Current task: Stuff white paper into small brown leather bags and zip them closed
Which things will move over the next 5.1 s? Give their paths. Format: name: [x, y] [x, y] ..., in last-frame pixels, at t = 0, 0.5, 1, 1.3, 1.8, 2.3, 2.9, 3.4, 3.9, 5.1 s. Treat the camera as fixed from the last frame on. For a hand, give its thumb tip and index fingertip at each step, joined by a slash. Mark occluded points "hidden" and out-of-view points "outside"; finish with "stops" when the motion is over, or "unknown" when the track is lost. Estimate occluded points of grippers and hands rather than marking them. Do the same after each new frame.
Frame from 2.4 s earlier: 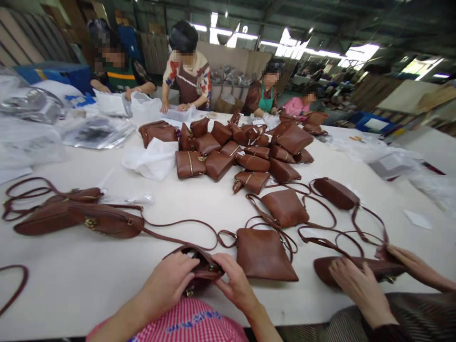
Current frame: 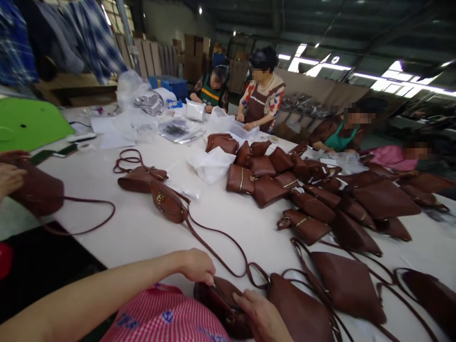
small brown leather bag with gold clasp: [222, 304] [208, 291] [211, 289] [217, 292] [222, 297] [217, 299] [216, 298] [223, 295] [226, 297] [258, 341]
left hand: [211, 284]/[204, 285] [209, 266]/[210, 273] [203, 279]/[205, 277] [205, 287]/[219, 273] [212, 295]/[222, 287] [205, 297]/[214, 286] [206, 299]/[217, 288] [209, 299]/[222, 289] [217, 304]/[223, 292] [239, 324]/[243, 317]
right hand: [248, 313]/[232, 300] [222, 288]/[216, 278] [223, 291]/[217, 291] [222, 289]/[220, 295] [229, 298]/[225, 305] [226, 301]/[220, 305] [219, 308]/[214, 284] [226, 302]/[217, 292] [223, 306]/[217, 289] [253, 312]/[244, 323]

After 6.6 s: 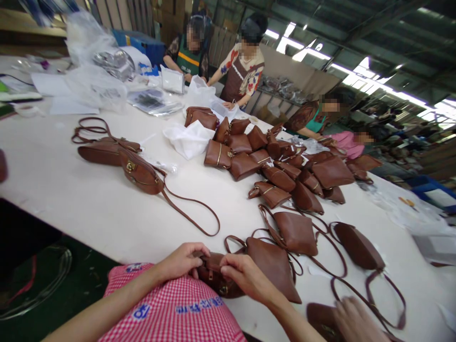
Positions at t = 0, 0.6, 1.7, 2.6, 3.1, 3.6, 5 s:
small brown leather bag with gold clasp: [217, 274] [226, 277] [223, 276] [215, 274] [217, 271] [225, 271] [208, 253]
left hand: [201, 265]/[208, 258] [206, 260]/[211, 258] [207, 263]/[212, 259] [207, 272]/[222, 269] [210, 269]/[219, 261] [217, 258]/[217, 256] [184, 269]/[202, 256]
right hand: [222, 270]/[223, 278] [228, 258]/[228, 262] [233, 284]/[232, 284] [215, 270]/[213, 278] [216, 260]/[216, 264] [218, 281]/[222, 281] [203, 264]/[196, 261]

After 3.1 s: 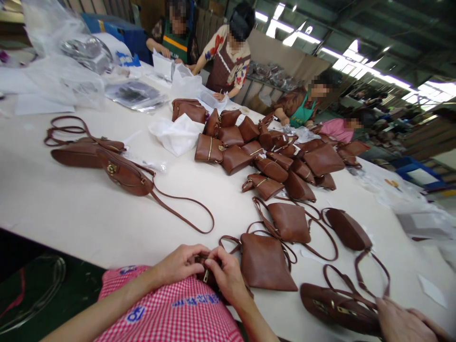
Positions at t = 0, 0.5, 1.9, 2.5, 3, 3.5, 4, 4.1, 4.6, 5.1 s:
small brown leather bag with gold clasp: [211, 273] [219, 272] [200, 256] [209, 274] [215, 269] [213, 271] [206, 257] [205, 258] [206, 261] [207, 246]
left hand: [203, 271]/[212, 263] [211, 259]/[210, 257] [177, 274]/[195, 259] [187, 302]/[223, 290] [202, 297]/[223, 280] [210, 286]/[215, 278] [192, 248]/[209, 260] [195, 253]/[211, 266] [194, 264]/[198, 271] [186, 257]/[192, 262]
right hand: [210, 261]/[210, 266] [212, 284]/[217, 282] [195, 268]/[188, 265] [212, 288]/[208, 291] [218, 288]/[219, 293] [212, 299]/[212, 305] [192, 283]/[192, 282] [212, 263]/[205, 273] [210, 243]/[215, 253] [213, 234]/[214, 242]

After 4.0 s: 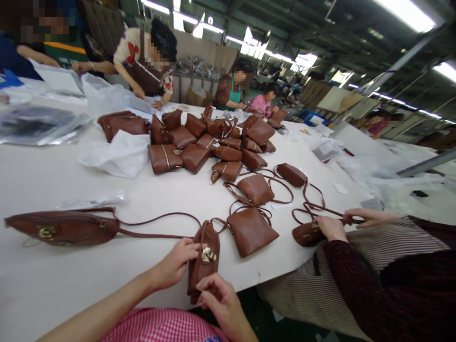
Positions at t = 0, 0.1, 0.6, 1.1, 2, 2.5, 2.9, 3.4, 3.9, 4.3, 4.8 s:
small brown leather bag with gold clasp: [204, 260] [203, 262] [205, 265] [200, 251] [184, 247] [179, 245] [177, 243] [166, 245] [168, 245] stops
left hand: [187, 261]/[208, 261] [192, 264]/[210, 265] [196, 274]/[201, 277] [186, 273]/[193, 273] [169, 248]/[176, 249] [164, 242]/[171, 244] [157, 238]/[162, 239] [151, 244]/[153, 250] [153, 256]/[159, 257] [158, 253]/[163, 252] [152, 255]/[159, 251]
right hand: [201, 291]/[200, 291] [210, 263]/[209, 274] [201, 247]/[210, 252] [201, 237]/[205, 243] [187, 248]/[188, 252] [183, 234]/[186, 239] [187, 231]/[187, 236] [160, 243]/[162, 242] [160, 246]/[158, 252] [158, 253]/[154, 257] [157, 252]/[154, 255]

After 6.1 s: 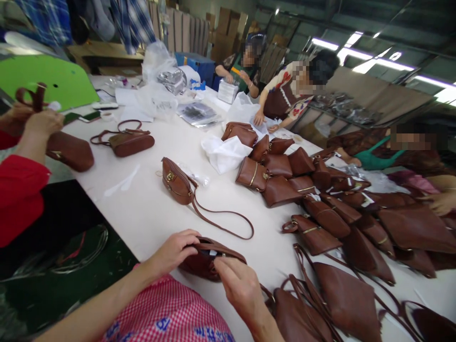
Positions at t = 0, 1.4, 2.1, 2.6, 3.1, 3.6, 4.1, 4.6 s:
small brown leather bag with gold clasp: [207, 260] [200, 261] [203, 261] [213, 270] [221, 275] [220, 276] [219, 277] [213, 273]
left hand: [197, 249]/[203, 252] [197, 248]/[194, 246] [204, 247]/[202, 244] [208, 254]/[216, 254] [209, 259]/[218, 255] [206, 267]/[219, 259] [198, 268]/[220, 261] [196, 261]/[211, 264]
right hand: [220, 267]/[207, 261] [205, 257]/[201, 261] [208, 247]/[208, 248] [217, 300]/[229, 274] [246, 299]/[252, 286] [231, 292]/[234, 288] [230, 295]/[226, 298] [214, 278]/[206, 276]

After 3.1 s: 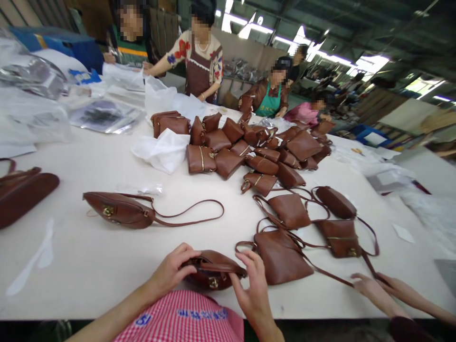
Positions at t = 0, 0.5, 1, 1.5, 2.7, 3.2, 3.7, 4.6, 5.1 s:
small brown leather bag with gold clasp: [212, 271] [212, 271] [212, 273] [205, 274] [204, 284] [195, 282] [202, 276] [196, 266] [198, 267]
left hand: [196, 266]/[203, 256] [197, 273]/[205, 257] [191, 281]/[206, 259] [185, 276]/[200, 267] [190, 279]/[193, 282] [180, 268]/[182, 277] [183, 267]/[185, 277] [185, 261]/[184, 268] [188, 267]/[194, 255]
right hand: [238, 272]/[238, 259] [226, 275]/[227, 270] [227, 278]/[225, 282] [207, 279]/[200, 283] [202, 284]/[195, 270] [202, 278]/[192, 264] [195, 269]/[191, 272] [206, 259]/[200, 248] [201, 259]/[200, 267]

